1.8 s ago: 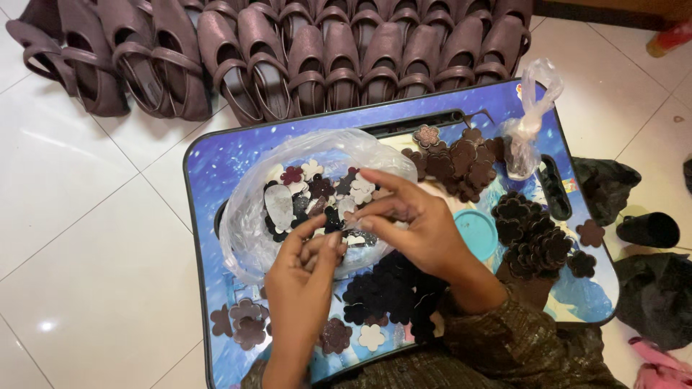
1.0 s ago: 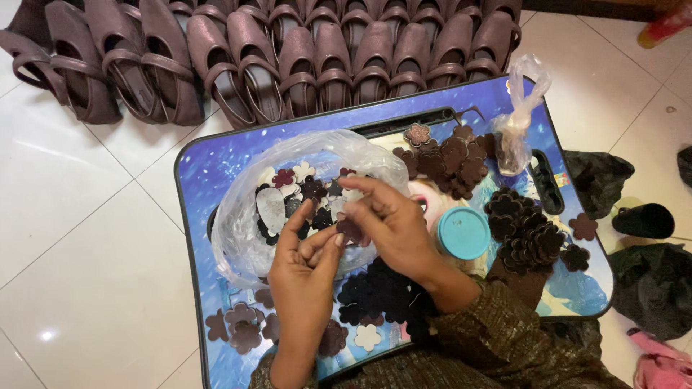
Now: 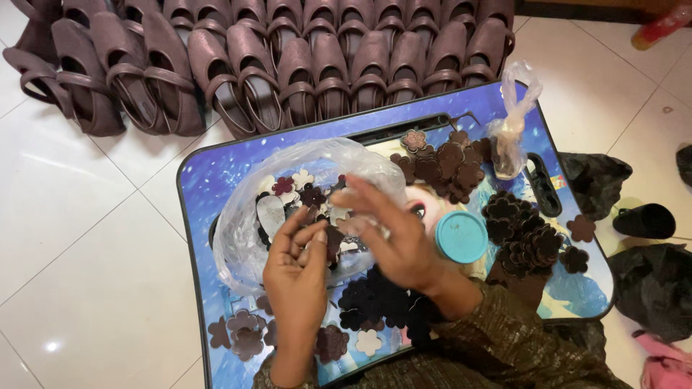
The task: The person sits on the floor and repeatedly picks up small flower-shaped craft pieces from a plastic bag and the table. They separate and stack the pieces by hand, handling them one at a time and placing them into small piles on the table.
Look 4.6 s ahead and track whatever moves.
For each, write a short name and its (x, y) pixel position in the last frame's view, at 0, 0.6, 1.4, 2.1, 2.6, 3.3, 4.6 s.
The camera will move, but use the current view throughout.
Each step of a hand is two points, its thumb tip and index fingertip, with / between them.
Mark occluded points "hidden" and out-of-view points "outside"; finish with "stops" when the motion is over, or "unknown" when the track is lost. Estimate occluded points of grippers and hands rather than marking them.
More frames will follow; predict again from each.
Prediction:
brown flower cutout: (331, 238) (309, 226) (331, 234) (321, 240) (274, 302) hidden hidden
left hand: (320, 237)/(303, 209) (292, 230)/(256, 207) (324, 229)/(320, 213) (308, 233)/(299, 213) (333, 326)/(315, 289) (333, 288)/(320, 262) (309, 274)/(289, 257)
right hand: (355, 222)/(345, 180) (335, 245)/(330, 187) (350, 239)/(345, 178) (358, 220)/(350, 176) (350, 229)/(337, 188) (335, 235)/(321, 192) (336, 197)/(307, 146)

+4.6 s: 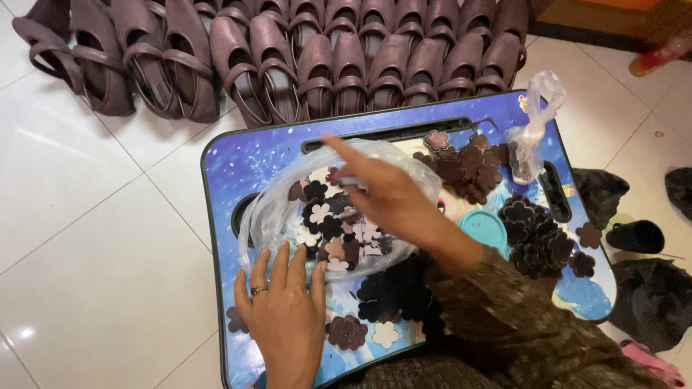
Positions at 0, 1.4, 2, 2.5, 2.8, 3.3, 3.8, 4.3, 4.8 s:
black flower cutout: hidden (353, 228) (345, 231) (328, 232) (323, 274) (340, 312) stops
left hand: (320, 267)/(300, 249) (337, 242)/(324, 217) (335, 242)/(321, 224) (321, 231)/(317, 217) (320, 269)/(311, 255) (337, 297)/(332, 270) (332, 267)/(314, 258) (322, 254)/(308, 233) (319, 249)/(307, 228)
right hand: (351, 193)/(329, 139) (348, 241)/(345, 178) (357, 218)/(347, 181) (368, 214)/(363, 173) (359, 237)/(347, 201) (341, 233)/(316, 207) (345, 209)/(332, 170) (350, 219)/(343, 174) (370, 215)/(360, 176)

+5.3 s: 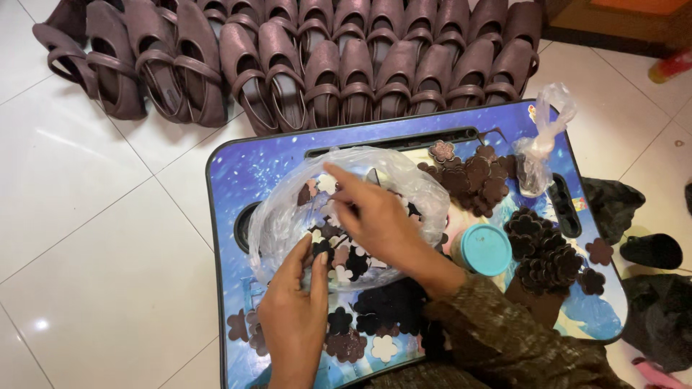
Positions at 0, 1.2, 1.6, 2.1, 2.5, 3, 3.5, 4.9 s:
dark brown flower cutout: hidden (346, 246) (352, 266) (341, 312) (350, 316) stops
white flower cutout: (342, 274) (342, 274) (342, 274) (342, 274) (342, 274) (342, 274) (339, 275) (359, 250)
left hand: (321, 257)/(303, 237) (334, 254)/(313, 227) (344, 258)/(330, 238) (354, 314)/(349, 289) (345, 295)/(343, 270) (348, 290)/(341, 267) (336, 287)/(331, 263) (342, 269)/(347, 254)
right hand: (335, 209)/(329, 165) (356, 256)/(347, 200) (363, 269)/(344, 216) (341, 217)/(325, 185) (362, 195)/(355, 165) (361, 206)/(342, 180) (339, 201)/(335, 179) (369, 249)/(356, 191)

